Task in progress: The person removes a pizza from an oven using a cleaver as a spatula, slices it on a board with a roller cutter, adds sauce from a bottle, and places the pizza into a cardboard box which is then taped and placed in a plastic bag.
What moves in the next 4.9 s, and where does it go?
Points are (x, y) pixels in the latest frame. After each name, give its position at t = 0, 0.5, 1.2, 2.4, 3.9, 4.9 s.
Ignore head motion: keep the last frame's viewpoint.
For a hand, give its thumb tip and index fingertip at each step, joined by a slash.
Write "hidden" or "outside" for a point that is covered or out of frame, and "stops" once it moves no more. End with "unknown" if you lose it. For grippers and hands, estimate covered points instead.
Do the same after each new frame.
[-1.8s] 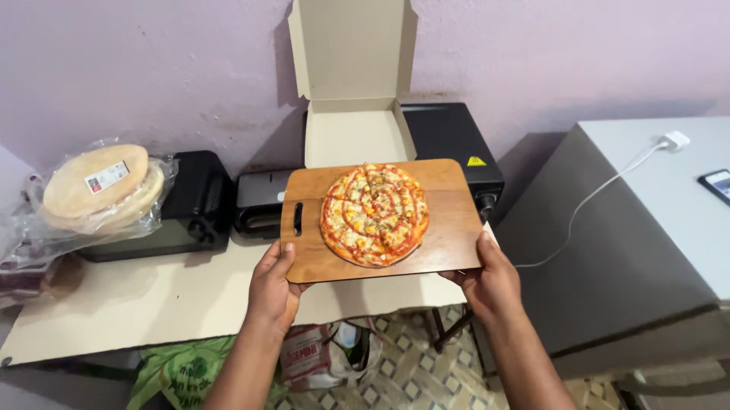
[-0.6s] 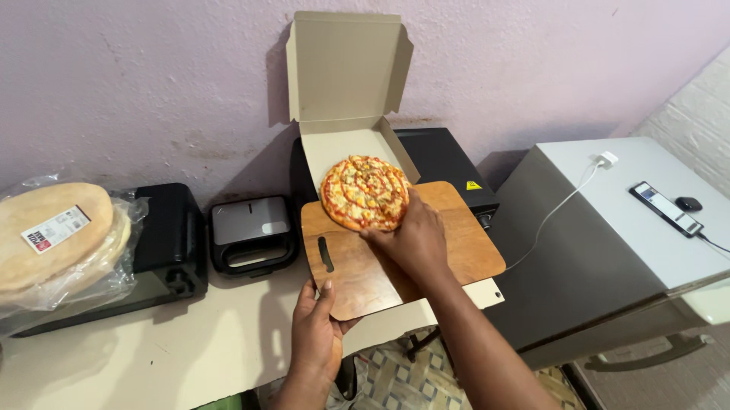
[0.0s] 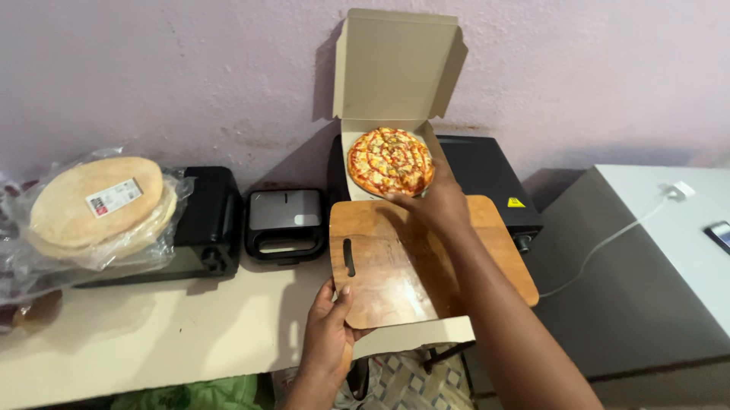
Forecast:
wooden cutting board: (428, 262) (321, 409) outside outside hidden hidden
left hand: (346, 286)/(353, 272) outside outside outside (365, 400)/(383, 393) (333, 170)/(343, 154)
right hand: (388, 203)/(436, 164) (336, 393)/(311, 360) outside outside (386, 307)/(376, 301) (342, 207)/(355, 204)

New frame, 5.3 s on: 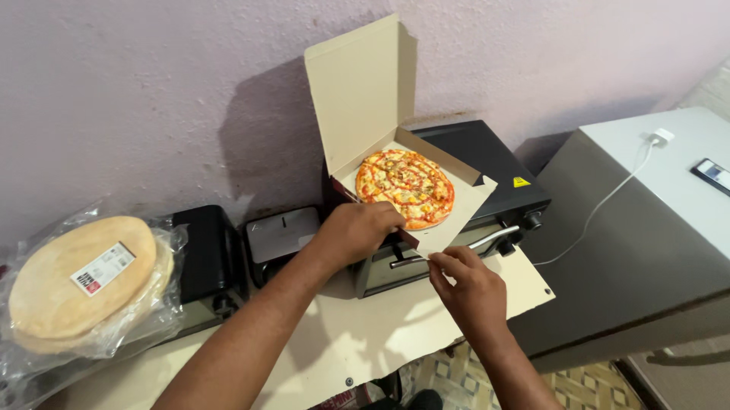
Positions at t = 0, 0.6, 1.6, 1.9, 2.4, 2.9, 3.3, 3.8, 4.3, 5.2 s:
red cardboard pizza box: (390, 154) (387, 152) (384, 148) (392, 142) (392, 151) (420, 165) (415, 171) (422, 176) (419, 176) (407, 182)
left hand: (385, 226)/(398, 224) (394, 227)/(401, 224) (449, 169)/(454, 163) (448, 168)/(448, 176) (364, 64)/(334, 38) (370, 202)/(368, 163) (369, 189)/(362, 156) (371, 243)/(365, 182) (371, 244)/(365, 185) (367, 248)/(348, 177)
right hand: (431, 266)/(432, 259) (414, 238)/(421, 236) (478, 178)/(475, 175) (481, 180)/(477, 178) (464, 186)/(465, 182) (479, 142)/(467, 120) (452, 117)/(433, 136) (443, 163)/(434, 154) (465, 222)/(449, 175) (463, 211)/(448, 177)

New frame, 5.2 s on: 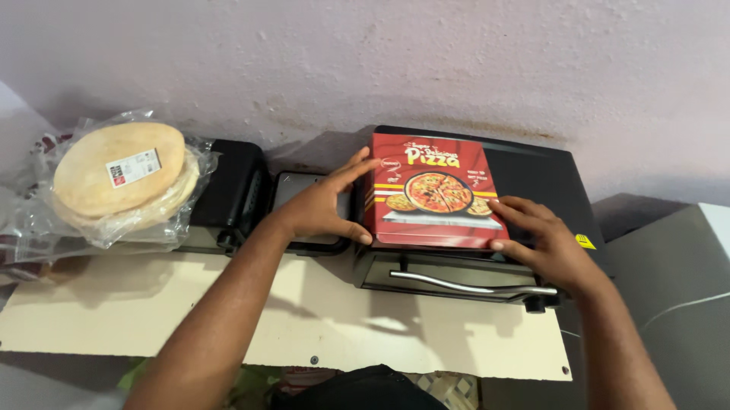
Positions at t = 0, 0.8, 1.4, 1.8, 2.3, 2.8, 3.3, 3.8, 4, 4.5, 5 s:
red cardboard pizza box: (436, 191) (436, 191) (436, 187) (435, 189) (436, 186) (434, 180) (433, 183) (434, 183) (433, 182) (435, 186) (434, 173)
left hand: (366, 244)/(378, 162) (395, 201)/(398, 164) (376, 238)/(380, 186) (378, 239)/(378, 184) (375, 235)/(378, 181) (372, 229)/(376, 178) (379, 232)/(382, 198) (381, 225)/(383, 197) (378, 233)/(380, 207) (386, 231)/(386, 216) (303, 322)/(258, 286)
right hand: (493, 247)/(492, 202) (497, 236)/(496, 197) (491, 252)/(480, 209) (485, 242)/(476, 211) (458, 244)/(450, 216) (428, 235)/(429, 208) (418, 235)/(413, 216) (419, 233)/(415, 213) (416, 248)/(413, 224) (489, 243)/(490, 223) (310, 251)/(270, 254)

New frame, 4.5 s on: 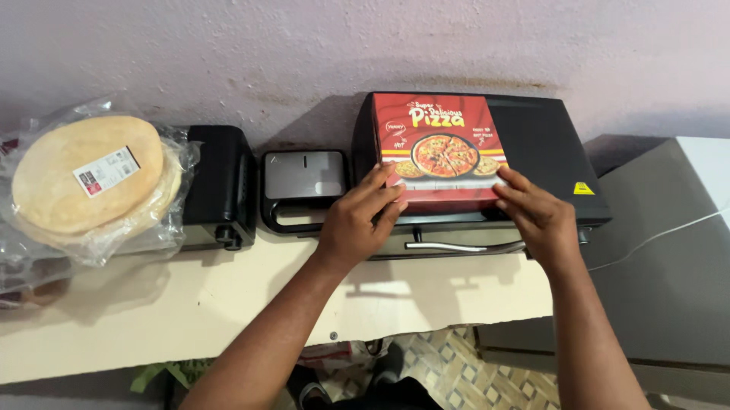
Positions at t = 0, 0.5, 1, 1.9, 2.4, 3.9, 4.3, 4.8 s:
red cardboard pizza box: (440, 151) (439, 138) (439, 138) (439, 138) (439, 138) (439, 138) (439, 138) (437, 131)
piece of clear tape: hidden hidden hidden hidden hidden (428, 353) (460, 224) (451, 178)
left hand: (402, 205)/(399, 190) (345, 312)/(294, 285) outside unknown
right hand: (500, 202)/(500, 182) (339, 240)/(293, 248) outside unknown

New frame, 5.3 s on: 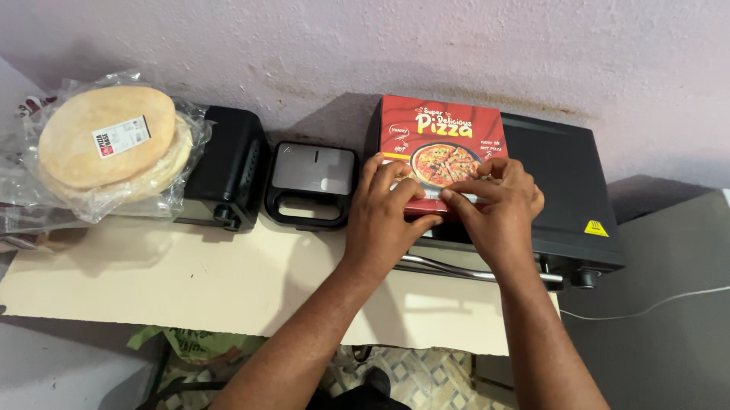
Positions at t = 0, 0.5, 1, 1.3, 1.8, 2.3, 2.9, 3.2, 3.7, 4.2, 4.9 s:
translucent white plastic bag: outside outside outside outside outside outside outside outside outside outside (385, 374)
left hand: (435, 223)/(415, 199) (428, 222)/(417, 194) (414, 206)/(403, 176) (384, 202)/(383, 184) outside outside outside outside outside outside (402, 343)/(415, 328)
right hand: (444, 197)/(454, 189) (436, 219)/(438, 194) (449, 215)/(448, 189) (443, 217)/(454, 186) outside outside outside outside outside (366, 387)/(355, 380) (438, 282)/(419, 275)

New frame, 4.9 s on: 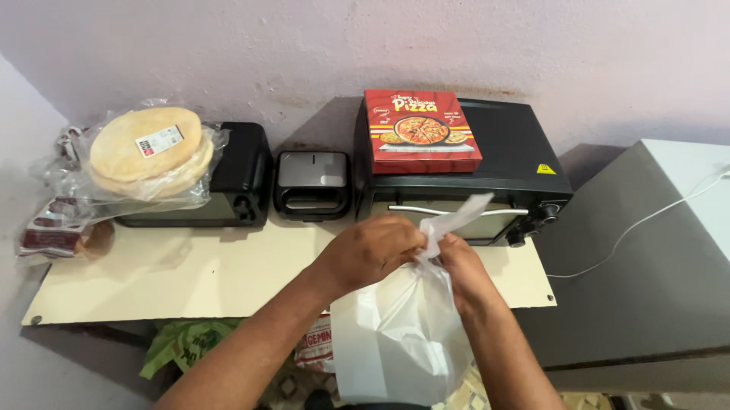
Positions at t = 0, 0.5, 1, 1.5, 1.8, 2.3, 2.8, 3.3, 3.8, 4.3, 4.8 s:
red cardboard pizza box: (421, 131) (421, 131) (421, 131) (421, 131) (421, 131) (421, 131) (428, 161) (339, 322) (331, 242) (320, 249) (300, 199)
translucent white plastic bag: (405, 319) (403, 241) (366, 251) (324, 121) (317, 244) (381, 231) (364, 254) (312, 208) (232, 216) (223, 212) (305, 185)
left hand: (416, 262)/(424, 244) (366, 231)/(344, 181) (343, 246)/(339, 241) (203, 212)/(178, 184) (252, 280)/(275, 250) (369, 194)/(374, 172) (323, 229)/(335, 207) (252, 210)/(244, 209) (246, 323)/(246, 302) (350, 210)/(333, 193) (409, 232)/(408, 210)
right hand: (437, 236)/(420, 235) (497, 202)/(477, 203) (375, 244)/(379, 241) (344, 181)/(351, 156) (377, 242)/(372, 236) (461, 166)/(467, 165) (478, 189)/(458, 190) (417, 255)/(398, 276) (395, 214)/(383, 229) (385, 229)/(364, 226) (387, 206)/(379, 190)

